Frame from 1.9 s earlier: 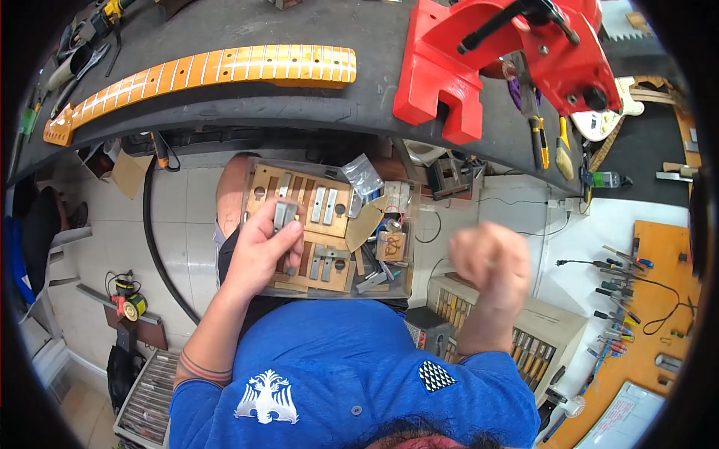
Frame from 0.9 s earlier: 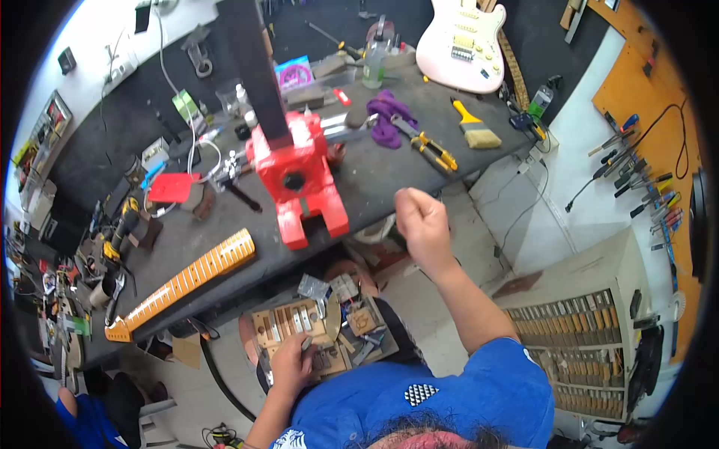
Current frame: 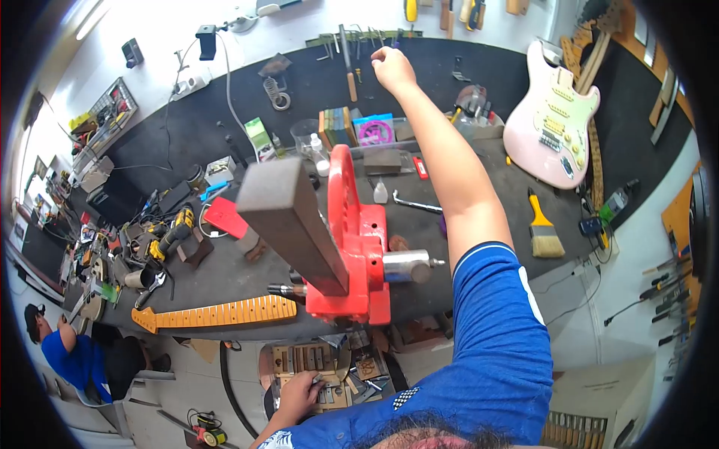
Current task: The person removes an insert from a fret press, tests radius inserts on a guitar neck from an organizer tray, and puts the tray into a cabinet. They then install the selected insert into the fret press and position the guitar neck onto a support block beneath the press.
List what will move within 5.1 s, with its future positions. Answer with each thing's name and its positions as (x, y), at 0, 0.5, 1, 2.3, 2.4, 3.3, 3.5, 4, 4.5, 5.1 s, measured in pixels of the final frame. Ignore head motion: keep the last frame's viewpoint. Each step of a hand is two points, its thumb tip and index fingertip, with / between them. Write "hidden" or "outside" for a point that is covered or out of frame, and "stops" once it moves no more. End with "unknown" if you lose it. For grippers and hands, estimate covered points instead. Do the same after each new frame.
small metal hex key: hidden hidden (357, 28) (388, 319) (390, 326) hidden hidden hidden hidden (392, 322)
metal radius insert: (316, 382) (310, 373) (309, 372) (330, 331) (331, 324) (330, 325) (330, 326) (330, 327) (329, 325) (324, 326)
left hand: (323, 384)/(317, 376) (318, 377)/(312, 371) (317, 376)/(311, 369) (341, 329)/(353, 311) (341, 324)/(352, 311) (353, 334)/(354, 314) (348, 331)/(350, 322) (346, 328)/(345, 329) (352, 330)/(350, 316) (357, 337)/(352, 312)
right hand: (373, 61)/(378, 57) (356, 46)/(366, 40) (366, 46)/(374, 38) (394, 307)/(392, 304) (392, 311)/(391, 310) (379, 300)/(372, 304) (376, 302)/(375, 297) (381, 300)/(380, 290) (385, 314)/(384, 306) (408, 291)/(409, 283)

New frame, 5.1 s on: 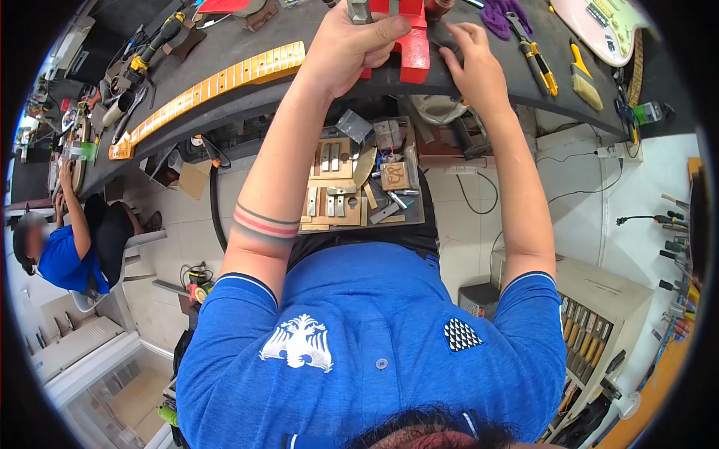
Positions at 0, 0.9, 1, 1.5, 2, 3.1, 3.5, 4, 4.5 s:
metal radius insert: (394, 8) (395, 8) (395, 8) (395, 11) hidden hidden hidden (368, 26) (274, 140)
metal radius insert: (358, 11) (359, 12) (360, 12) (360, 13) hidden hidden hidden (335, 34) (261, 170)
left hand: (409, 16)/(397, 4) (408, 15)/(400, 2) (409, 14)/(399, 1) (411, 14)/(399, 2) (411, 17)/(397, 6) (413, 20)/(400, 5) (411, 17)/(399, 5) (375, 39)/(379, 20) (223, 175)/(304, 119)
right hand: (452, 46)/(452, 38) outside outside outside outside outside (412, 18)/(416, 9) (402, 98)/(386, 94) (486, 46)/(487, 41)

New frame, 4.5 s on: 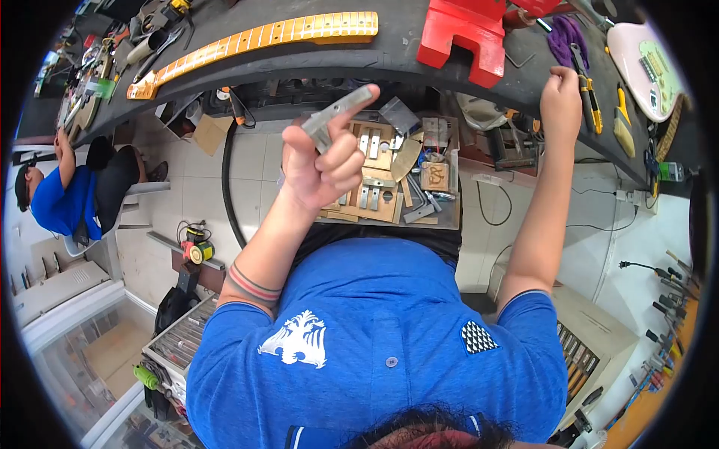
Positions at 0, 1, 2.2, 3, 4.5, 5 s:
metal radius insert: (343, 107) (362, 184) (356, 145) (349, 147) stops
metal radius insert: (320, 137) (312, 190) (326, 191) (328, 189) (310, 173) (303, 177)
left hand: (277, 132)/(375, 93) (285, 183)/(346, 192) (320, 193)/(328, 171) (317, 192)/(334, 169) (330, 172)/(343, 160) (324, 171)/(327, 160)
right hand: (555, 73)/(555, 68) (352, 186)/(346, 167) (346, 133)/(330, 133) (377, 161)/(375, 159) (353, 203)/(351, 189) (332, 185)/(335, 171)

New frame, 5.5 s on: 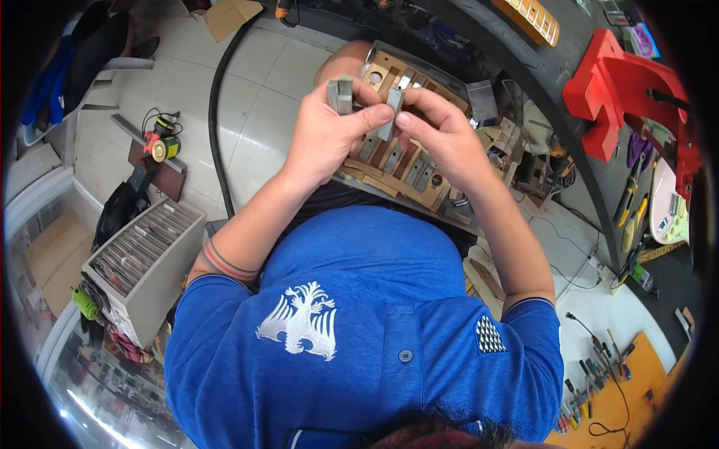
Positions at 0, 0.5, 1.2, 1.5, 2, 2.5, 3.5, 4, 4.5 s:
metal radius insert: (390, 114) (376, 90) (371, 79) (373, 83) (384, 83) stops
metal radius insert: hidden hidden hidden hidden (397, 133) (468, 183) (451, 189) stops
metal radius insert: (340, 97) (307, 91) (314, 93) (318, 88) (381, 146) (405, 168) (429, 187) (427, 188) (420, 185)
left hand: (388, 107)/(377, 99) (332, 80)/(330, 74) (342, 85)/(337, 79) (336, 82)/(343, 73) (380, 111)/(416, 104) (412, 146)/(436, 158) (431, 128)/(466, 159) (425, 124)/(463, 163) (436, 146)/(454, 166)
right hand: (398, 117)/(388, 106) (400, 89)/(381, 82) (397, 90)/(384, 87) (402, 93)/(380, 85) (411, 184)/(420, 121) (450, 212)/(484, 164) (434, 222)/(463, 158) (427, 222)/(458, 160) (436, 226)/(470, 161)

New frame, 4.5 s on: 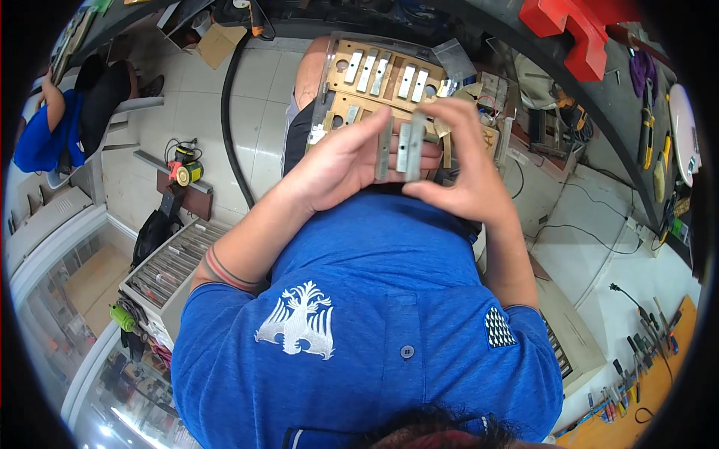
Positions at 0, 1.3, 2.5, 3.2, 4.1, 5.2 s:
metal radius insert: (416, 147) (392, 75) stops
metal radius insert: (403, 147) hidden hidden hidden (369, 113) (384, 133)
metal radius insert: (383, 147) (324, 91) (330, 91) (331, 92) (349, 120) (312, 88)
left hand: (382, 102)/(422, 122) (352, 89)/(345, 90) (357, 90)/(349, 90) (356, 92)/(350, 90) (352, 101)/(383, 90) (324, 93)/(335, 70)
right hand: (412, 187)/(425, 108) (396, 95)/(410, 49) (390, 96)/(398, 48) (389, 96)/(400, 51) (380, 145)/(378, 86) (388, 157)/(399, 113)

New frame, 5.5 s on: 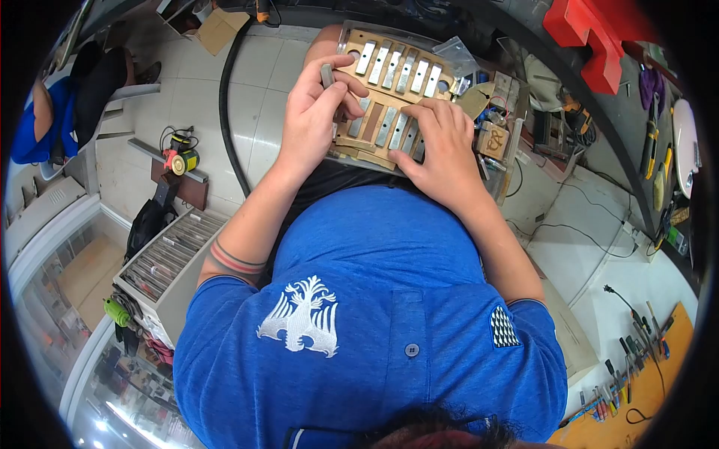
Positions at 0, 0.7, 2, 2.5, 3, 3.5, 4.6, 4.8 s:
metal radius insert: hidden hidden (426, 136) (406, 88) (383, 101) (371, 121) stops
metal radius insert: (327, 77) (331, 80) (376, 104) (356, 65) (341, 79) (312, 69) (333, 86) (339, 88)
left hand: (341, 84)/(353, 62) (347, 87)/(357, 64) (410, 124)/(390, 114) (402, 86)/(375, 75) (373, 90)/(349, 89) (347, 67)/(327, 75) (312, 47)/(360, 49) (312, 44)/(375, 46)
right hand: (399, 154)/(412, 112) (399, 154)/(413, 111) (451, 123)/(443, 115) (414, 107)/(435, 66) (384, 125)/(403, 83) (375, 140)/(389, 102) (396, 126)/(403, 100) (426, 119)/(426, 103)

